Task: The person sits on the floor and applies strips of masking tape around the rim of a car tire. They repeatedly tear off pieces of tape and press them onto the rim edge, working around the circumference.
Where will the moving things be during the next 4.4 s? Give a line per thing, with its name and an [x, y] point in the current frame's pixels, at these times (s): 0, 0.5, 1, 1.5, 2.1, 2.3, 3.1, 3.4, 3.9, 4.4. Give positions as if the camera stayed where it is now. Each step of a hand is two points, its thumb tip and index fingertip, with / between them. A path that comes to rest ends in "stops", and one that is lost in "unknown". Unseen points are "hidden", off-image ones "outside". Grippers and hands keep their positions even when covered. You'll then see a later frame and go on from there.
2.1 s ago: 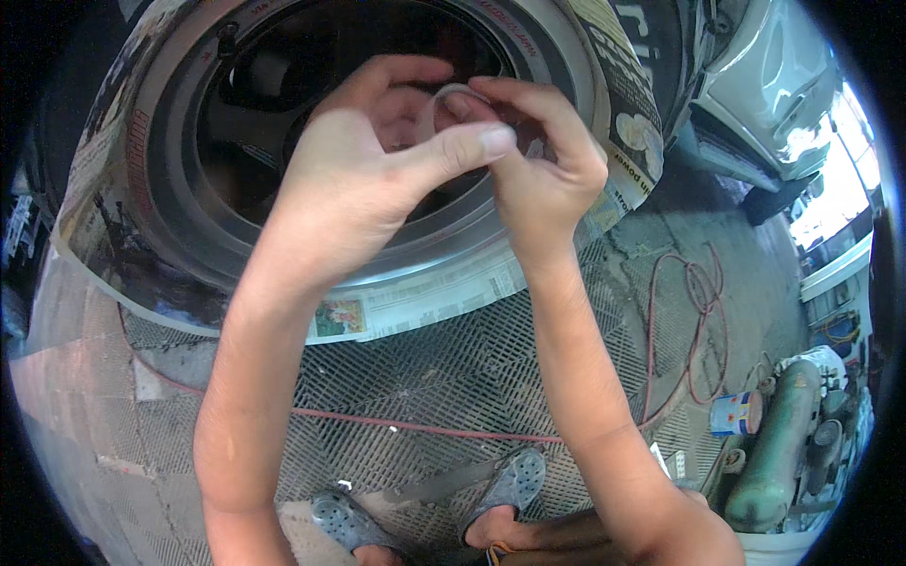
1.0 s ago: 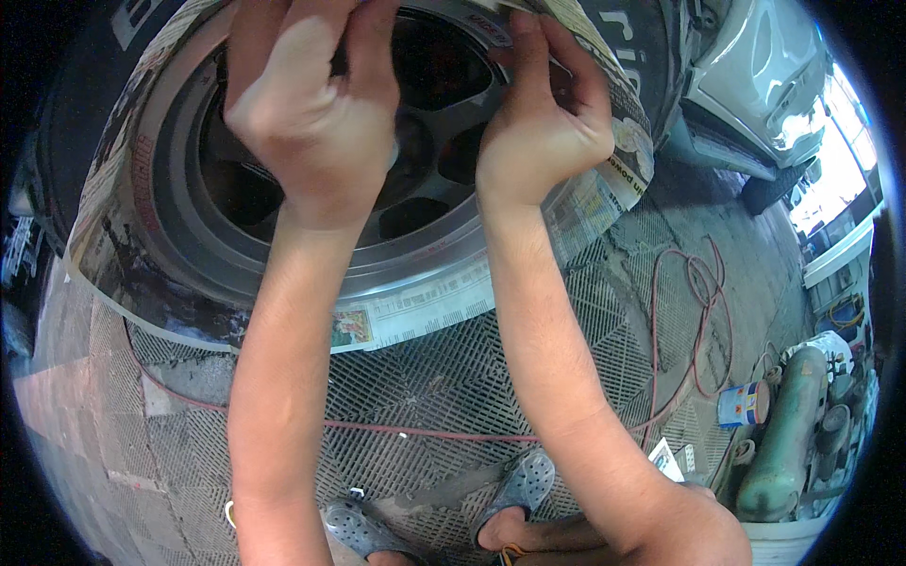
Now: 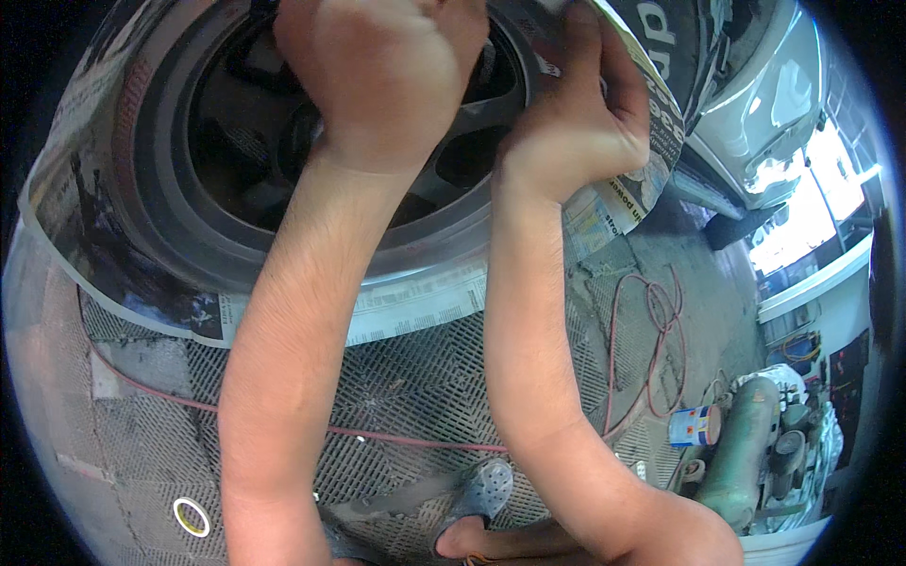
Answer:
strip of masking tape: [549, 6] outside outside outside outside outside outside outside outside outside
right hand: [582, 32]/[593, 36] [592, 20]/[593, 21] [595, 21]/[601, 16] [585, 9]/[591, 8] [574, 7]/[588, 10] [577, 7]/[592, 8] [581, 8]/[593, 2] [590, 13]/[599, 8] [593, 6]/[609, 8] [601, 13]/outside

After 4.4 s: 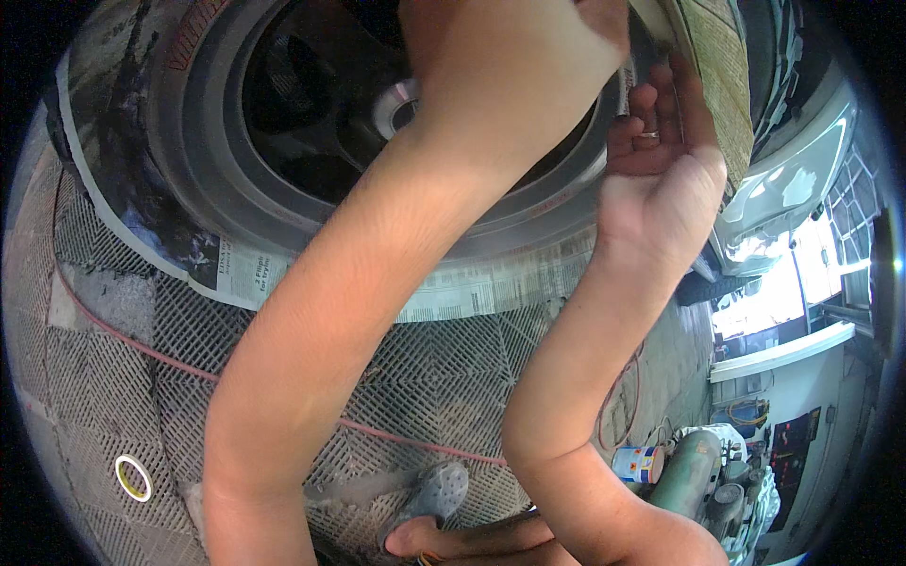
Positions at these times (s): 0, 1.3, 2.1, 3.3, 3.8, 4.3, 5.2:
roll of masking tape: [132, 477] [132, 477] [132, 477] [61, 343] [170, 321] [127, 336] [137, 345]
left hand: outside [477, 259]/[503, 228] [144, 514]/[121, 488] [40, 414]/[57, 349] [167, 408]/[171, 338] [99, 392]/[108, 324] [156, 414]/[159, 368]
right hand: [709, 100]/[688, 58] [669, 122]/[681, 95] [528, 393]/[520, 383] [228, 180]/[205, 150] [235, 358]/[244, 319] [170, 340]/[181, 320] [196, 352]/[201, 335]

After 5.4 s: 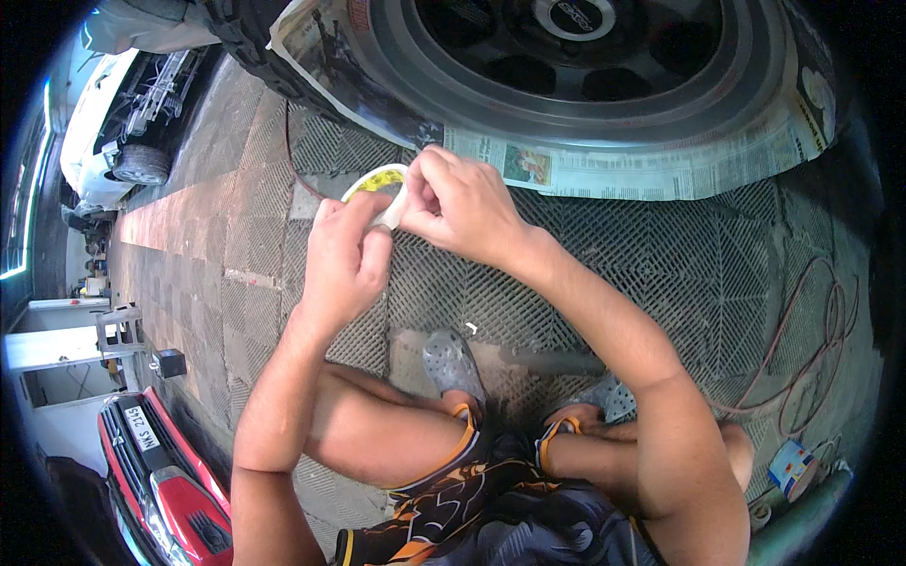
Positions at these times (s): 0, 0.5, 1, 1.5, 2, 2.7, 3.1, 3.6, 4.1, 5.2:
roll of masking tape: [377, 195] [381, 188] [363, 201] [316, 236] [291, 256] [337, 318] hidden hidden hidden hidden
strip of masking tape: hidden hidden [407, 169] [416, 169] [456, 111] [478, 26] outside outside outside outside
left hand: [376, 230]/[387, 204] [379, 214]/[382, 197] [365, 196]/[371, 205] [372, 192]/[377, 211] [290, 265]/[296, 271] [357, 168]/[362, 121] outside outside outside outside
right hand: [410, 195]/[414, 179] [406, 185]/[405, 168] [440, 136]/[446, 130] [454, 130]/[469, 126] [479, 98]/[482, 82] outside outside outside outside outside

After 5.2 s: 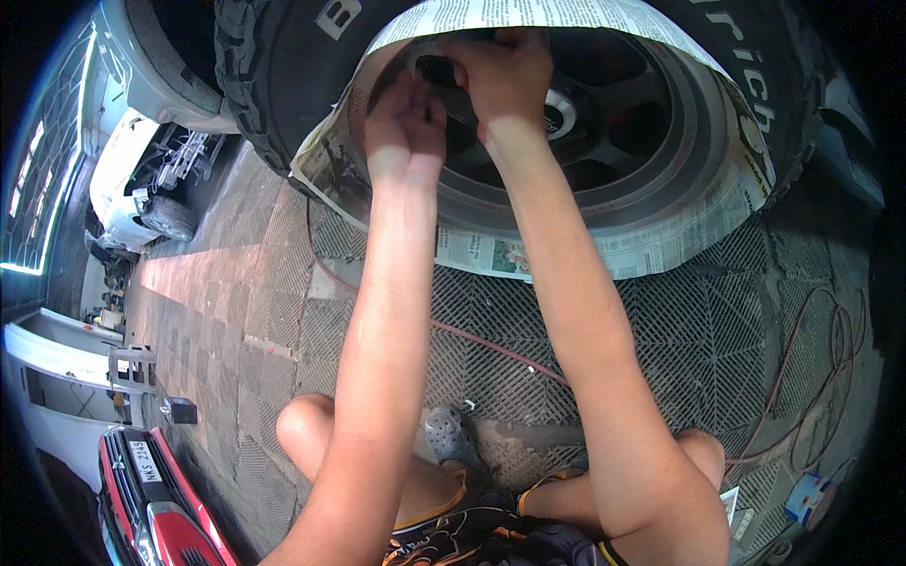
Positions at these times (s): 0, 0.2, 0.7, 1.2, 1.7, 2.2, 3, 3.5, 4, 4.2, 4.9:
left hand: [402, 76]/[396, 66] [405, 76]/[401, 65] [397, 72]/[396, 63] [391, 77]/[390, 67] [389, 81]/[393, 71] [389, 81]/[392, 71] [387, 82]/[393, 73] [395, 74]/[399, 68] [406, 73]/[415, 64] [412, 63]/[429, 58] [407, 65]/[424, 60]
right hand: [437, 43]/[467, 33] [435, 47]/[457, 41] [434, 44]/[441, 41] [434, 44]/[438, 40] [425, 52]/[416, 39] [428, 47]/[424, 38] [426, 47]/[421, 42] [424, 42]/[421, 42] [428, 42]/[427, 35] [429, 45]/[430, 33] [417, 67]/[440, 40]

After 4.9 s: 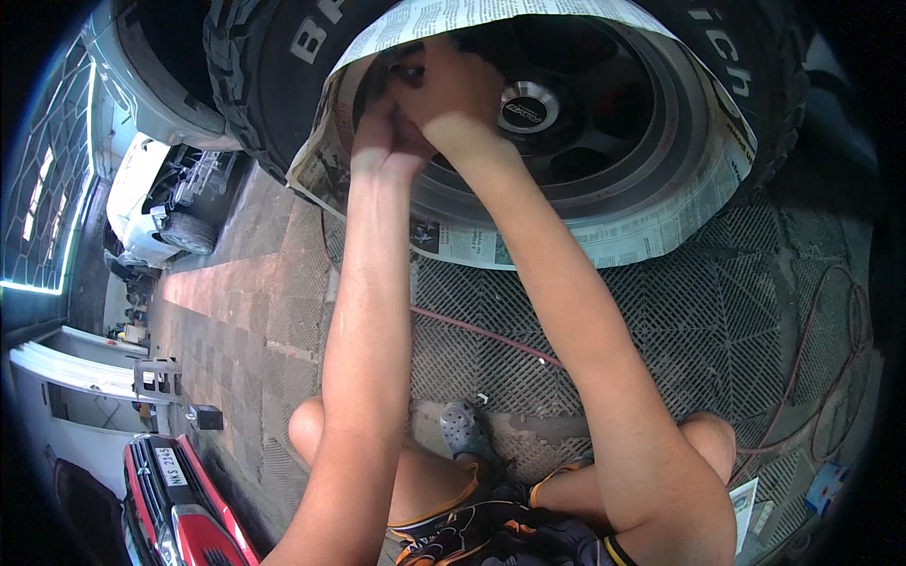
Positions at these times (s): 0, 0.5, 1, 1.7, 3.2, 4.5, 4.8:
strip of masking tape: [393, 66] [389, 65] [378, 81] [383, 68] [379, 65] stops
left hand: [390, 80]/[407, 73] [390, 119]/[382, 66] [390, 124]/[372, 83] [363, 96]/[364, 73] [369, 94]/[375, 66] [382, 76]/[363, 70] [382, 79]/[368, 67]
right hand: [397, 81]/[416, 53] [395, 77]/[409, 49] [395, 84]/[405, 60] [409, 60]/[389, 73] [395, 68]/[384, 65] [389, 84]/[381, 86] [395, 71]/[381, 71]

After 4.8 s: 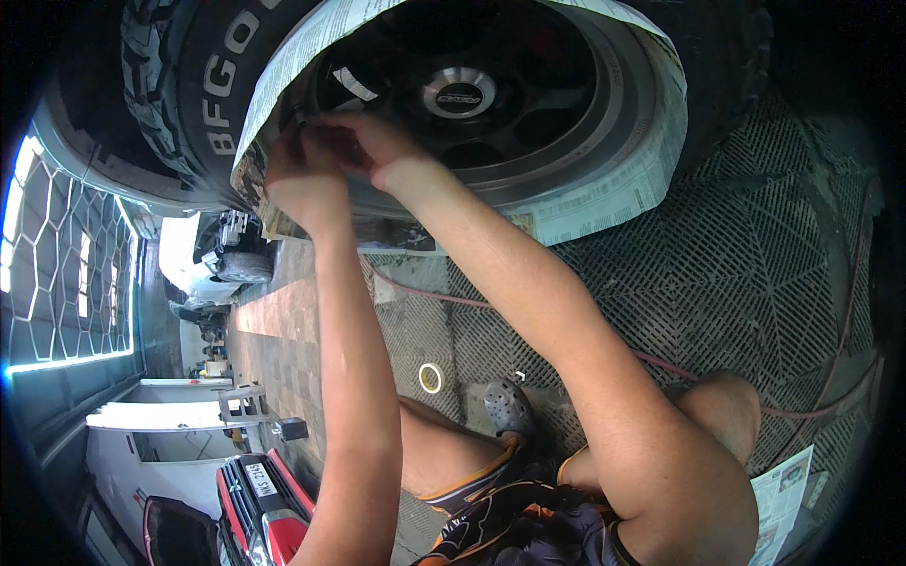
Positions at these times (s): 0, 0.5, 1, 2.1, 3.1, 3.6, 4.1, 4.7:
strip of masking tape: [300, 117] [304, 122] [335, 120] hidden hidden [330, 85] [333, 76] [336, 74]
left hand: [308, 128]/[297, 120] [301, 138]/[293, 114] [307, 132]/[318, 108] [341, 89]/[354, 77] [340, 89]/[353, 68] [318, 102]/[330, 83] [325, 98]/[338, 78] [322, 100]/[339, 84]
right hand: [320, 113]/[312, 116] [318, 113]/[317, 116] [378, 99]/[382, 96] [317, 74]/[332, 81] [319, 63]/[324, 61] [316, 65]/[316, 70] [325, 68]/[333, 61] [334, 53]/[337, 52]

